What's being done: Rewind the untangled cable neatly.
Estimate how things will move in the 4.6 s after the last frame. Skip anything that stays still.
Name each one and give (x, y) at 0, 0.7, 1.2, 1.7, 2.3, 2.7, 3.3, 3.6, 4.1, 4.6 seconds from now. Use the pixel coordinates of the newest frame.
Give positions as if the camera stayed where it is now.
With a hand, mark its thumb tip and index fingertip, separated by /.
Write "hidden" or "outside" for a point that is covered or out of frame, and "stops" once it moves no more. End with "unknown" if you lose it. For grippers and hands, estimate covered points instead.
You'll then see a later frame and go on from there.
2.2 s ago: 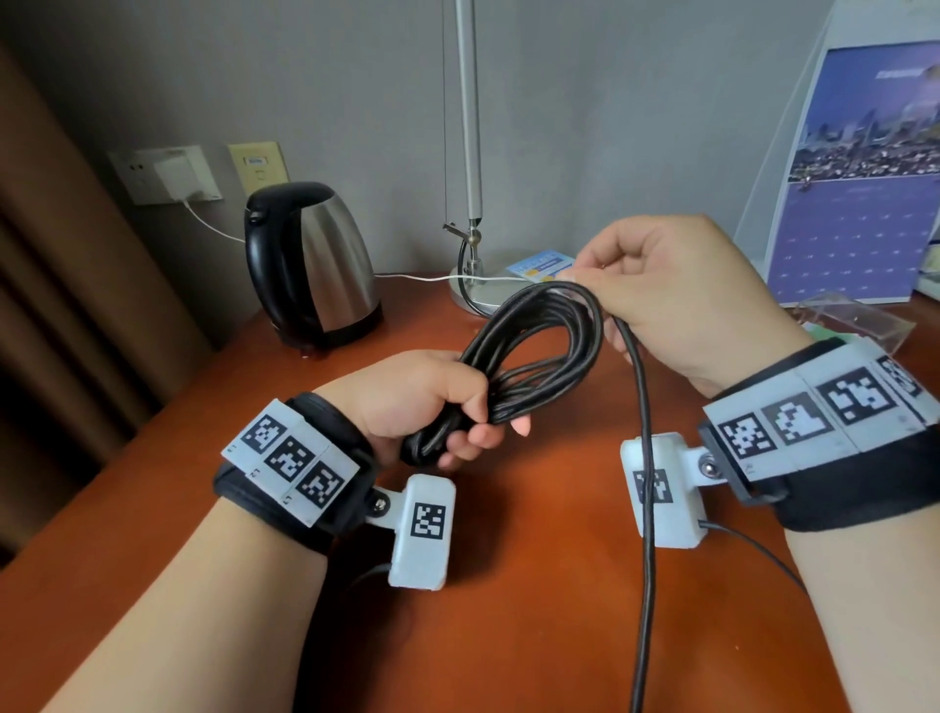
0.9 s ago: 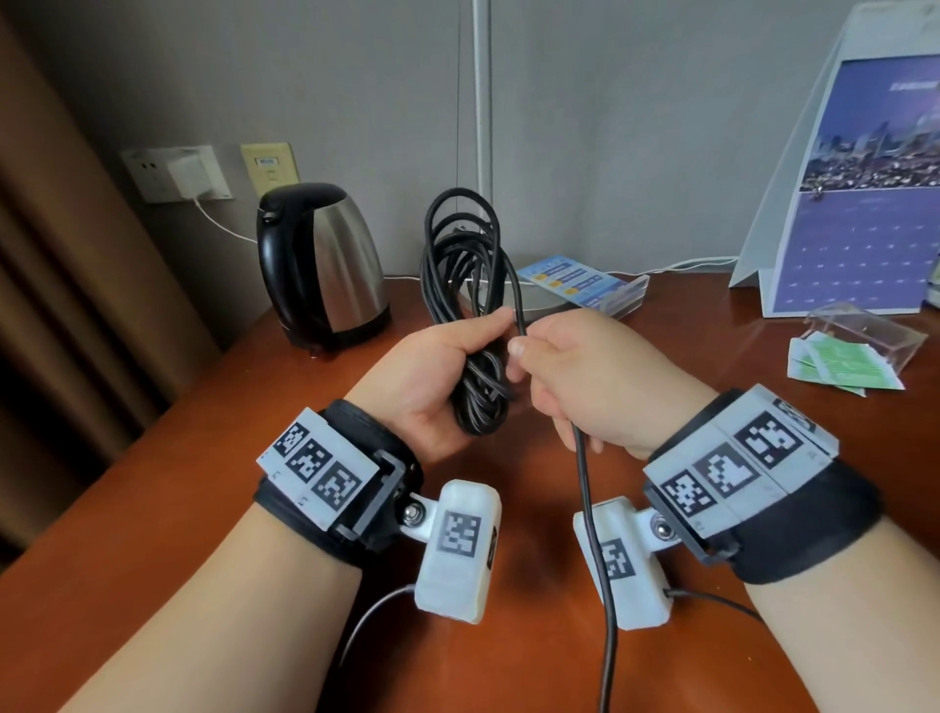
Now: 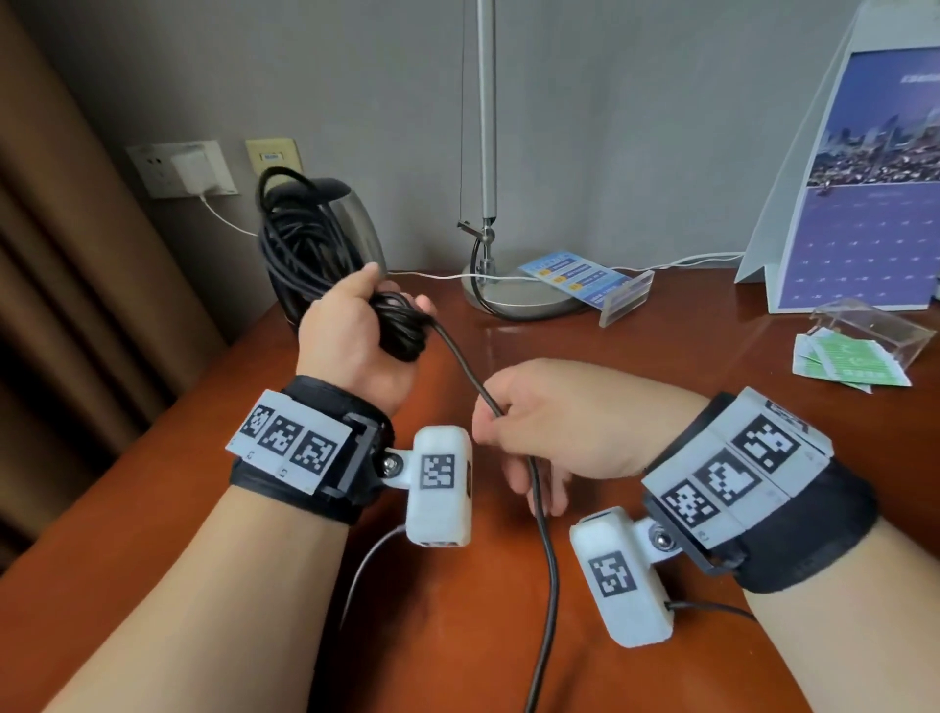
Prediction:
black cable: (341, 272) (458, 313) (505, 353) (490, 344) (476, 338) (518, 367) (533, 376) (532, 372) (543, 379) (450, 298)
left hand: (381, 274)/(376, 280) (497, 328)/(497, 350) (541, 296)/(526, 396) (496, 394)/(493, 387) (472, 387)/(480, 375) (507, 418)/(542, 402) (524, 434)/(586, 414) (527, 437)/(587, 421) (580, 432)/(575, 437) (478, 288)/(474, 317)
right hand: (492, 423)/(486, 439) (480, 428)/(486, 440) (521, 367)/(563, 366) (584, 359)/(578, 363) (594, 304)/(593, 297) (554, 308)/(555, 289) (578, 330)/(594, 337) (560, 321)/(575, 329) (572, 307)/(582, 313) (566, 338)/(560, 344)

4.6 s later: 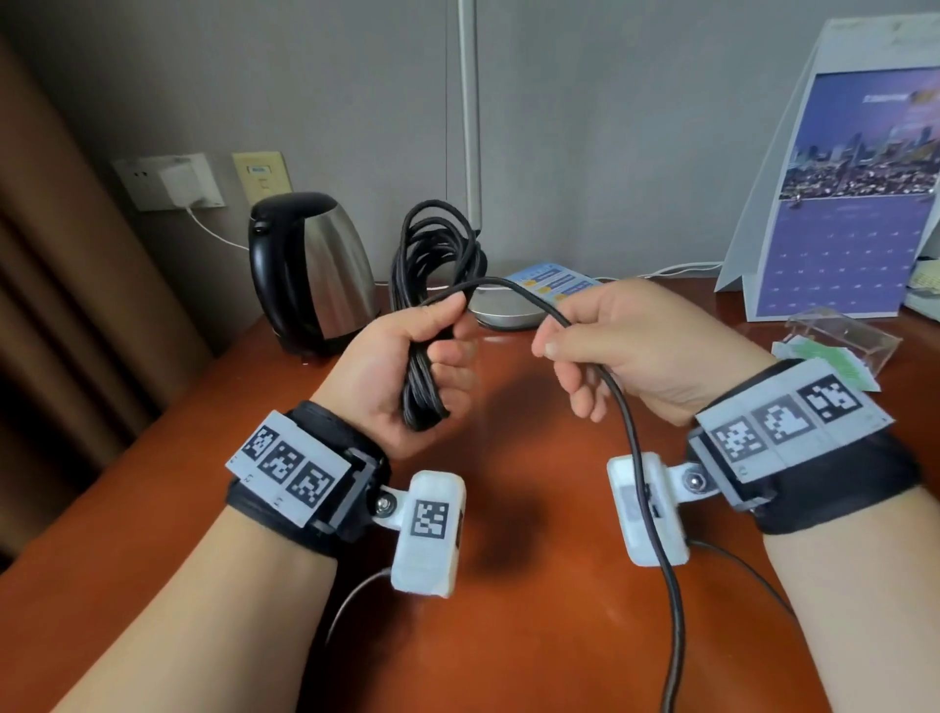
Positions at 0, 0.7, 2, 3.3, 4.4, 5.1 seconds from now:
black cable: (433, 312) (484, 341) (375, 270) (502, 274) (532, 336) (582, 381)
left hand: (461, 301)/(457, 330) (529, 344)/(510, 376) (424, 280)/(424, 273) (547, 191)/(546, 306) (553, 415)/(585, 395) (600, 483)/(674, 442)
right hand: (548, 349)/(542, 355) (573, 270)/(557, 302) (490, 374)/(477, 401) (530, 249)/(532, 279) (581, 254)/(606, 258) (632, 231)/(578, 235)

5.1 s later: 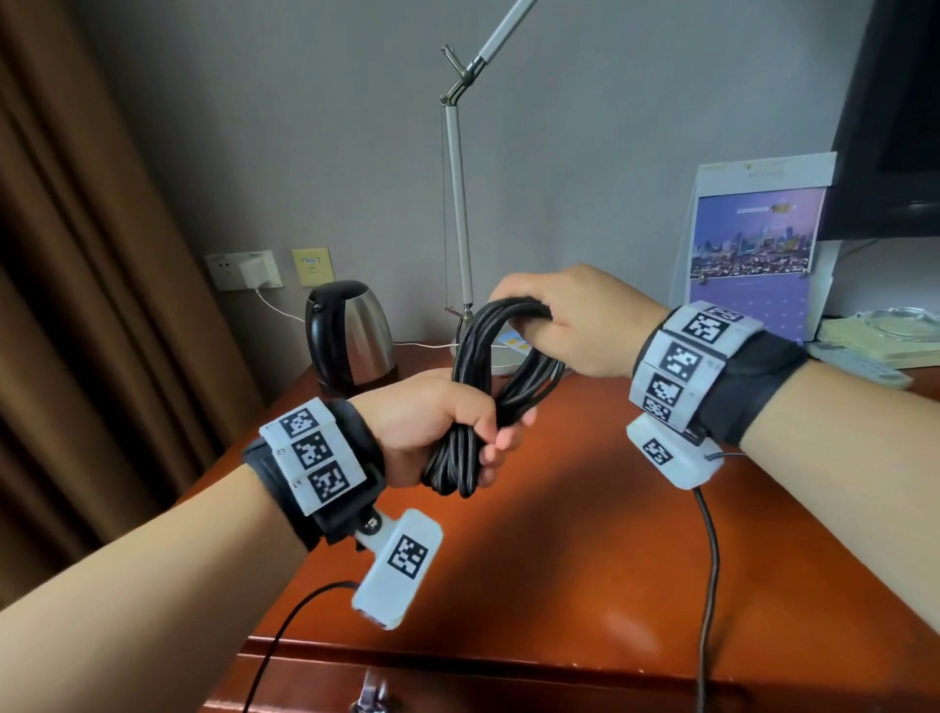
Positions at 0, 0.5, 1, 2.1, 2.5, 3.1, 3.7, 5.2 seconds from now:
black cable: (491, 394) (464, 400) (468, 373) (478, 359) (400, 326) (309, 312) (483, 391) (469, 348)
left hand: (492, 441)/(533, 423) (496, 412)/(480, 436) (503, 372)/(488, 399) (520, 373)/(520, 377) (438, 332)/(450, 343) (345, 312)/(344, 317) (498, 333)/(510, 413) (503, 342)/(514, 358)
right hand: (520, 317)/(491, 320) (539, 336)/(550, 333) (532, 291)/(541, 311) (501, 326)/(504, 351) (499, 382)/(500, 400) (527, 439)/(530, 468) (491, 326)/(510, 329) (506, 360)/(523, 381)

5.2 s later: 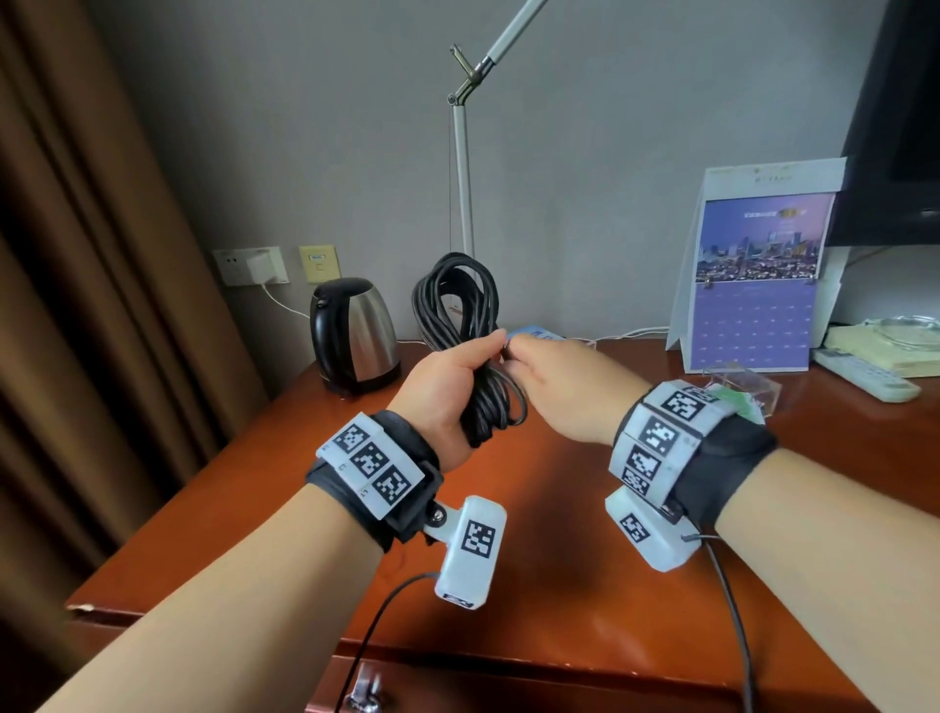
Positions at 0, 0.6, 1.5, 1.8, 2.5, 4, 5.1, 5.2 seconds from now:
black cable: (470, 345) (458, 336) (369, 304) (376, 319) (517, 446) (430, 396) (490, 348) (519, 404)
left hand: (504, 340)/(515, 357) (492, 342)/(509, 352) (411, 312)/(411, 317) (405, 335)/(402, 355) (504, 463)/(488, 458) (444, 417)/(437, 422) (480, 367)/(479, 352) (504, 411)/(501, 403)
right hand: (507, 359)/(523, 380) (506, 367)/(509, 399) (511, 396)/(508, 427) (507, 410)/(523, 428) (508, 409)/(541, 389) (575, 250)/(597, 273) (522, 407)/(564, 406) (516, 383)/(538, 389)

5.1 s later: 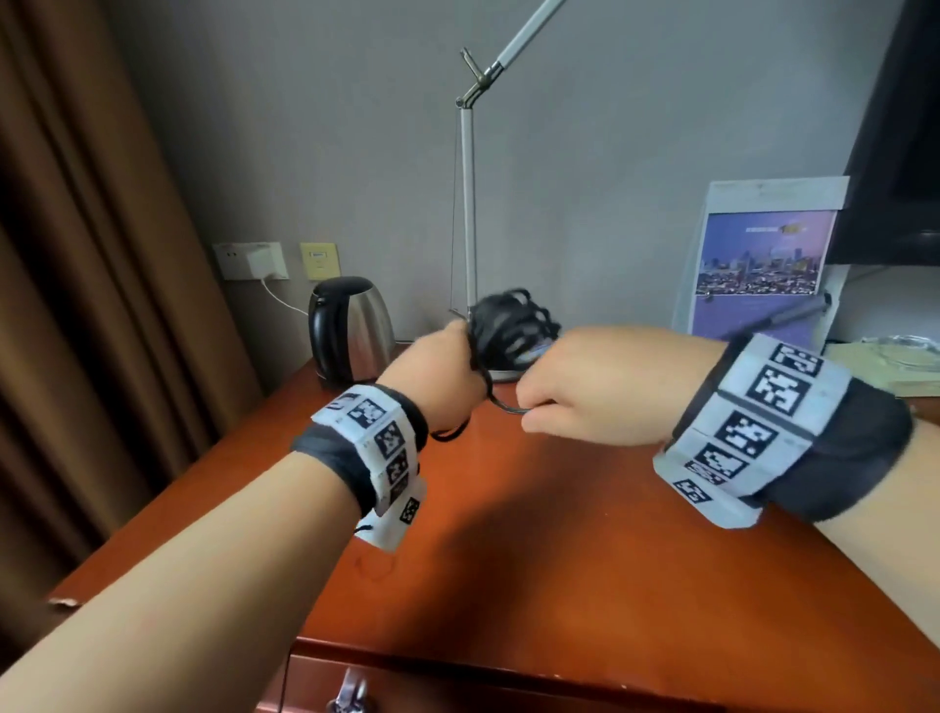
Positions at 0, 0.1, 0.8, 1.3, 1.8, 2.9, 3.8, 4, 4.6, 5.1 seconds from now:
black cable: (489, 353) (517, 410) (530, 442) (537, 464) (572, 514) (511, 371) (485, 371) (472, 367) (504, 476) (531, 430)
left hand: (479, 371)/(478, 357) (501, 416)/(498, 408) (524, 464)/(520, 447) (558, 504)/(535, 463) (566, 536)/(547, 506) (522, 355)/(508, 389) (501, 389)/(484, 384) (478, 379)/(464, 383) (490, 506)/(493, 475) (541, 457)/(531, 402)
right hand: (520, 414)/(563, 414) (515, 389)/(536, 396) (532, 468)/(548, 434) (528, 479)/(549, 449) (509, 408)/(531, 402) (518, 365)/(528, 421) (508, 388)/(503, 431) (507, 403)/(501, 430) (496, 403)/(527, 380) (538, 395)/(535, 392)

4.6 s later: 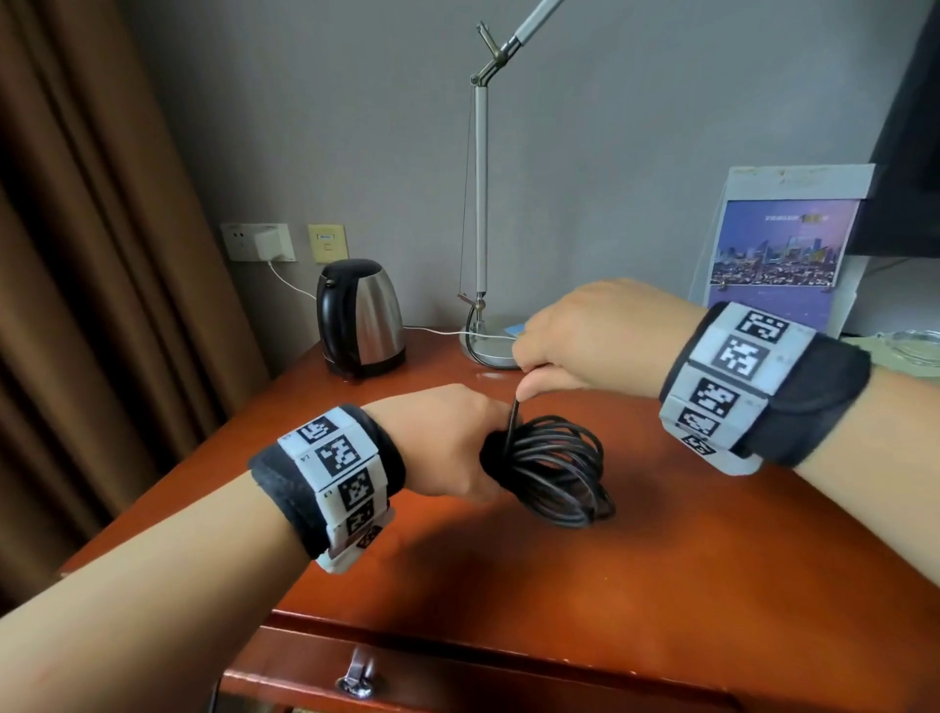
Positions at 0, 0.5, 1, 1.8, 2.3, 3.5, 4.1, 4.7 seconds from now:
black cable: (517, 462) (545, 415) (489, 346) (488, 363) (454, 350) (478, 373) (480, 369) (472, 364)
left hand: (501, 491)/(505, 460) (557, 443)/(546, 387) (508, 361)/(487, 348) (519, 386)/(516, 389) (485, 359)/(478, 376) (497, 382)/(481, 377) (469, 346)/(471, 380) (465, 339)/(466, 376)
right hand: (511, 387)/(541, 365) (552, 381)/(549, 377) (534, 387)/(525, 411) (505, 340)/(548, 421) (521, 372)/(529, 409) (509, 336)/(526, 379) (501, 338)/(518, 367) (483, 353)/(497, 379)

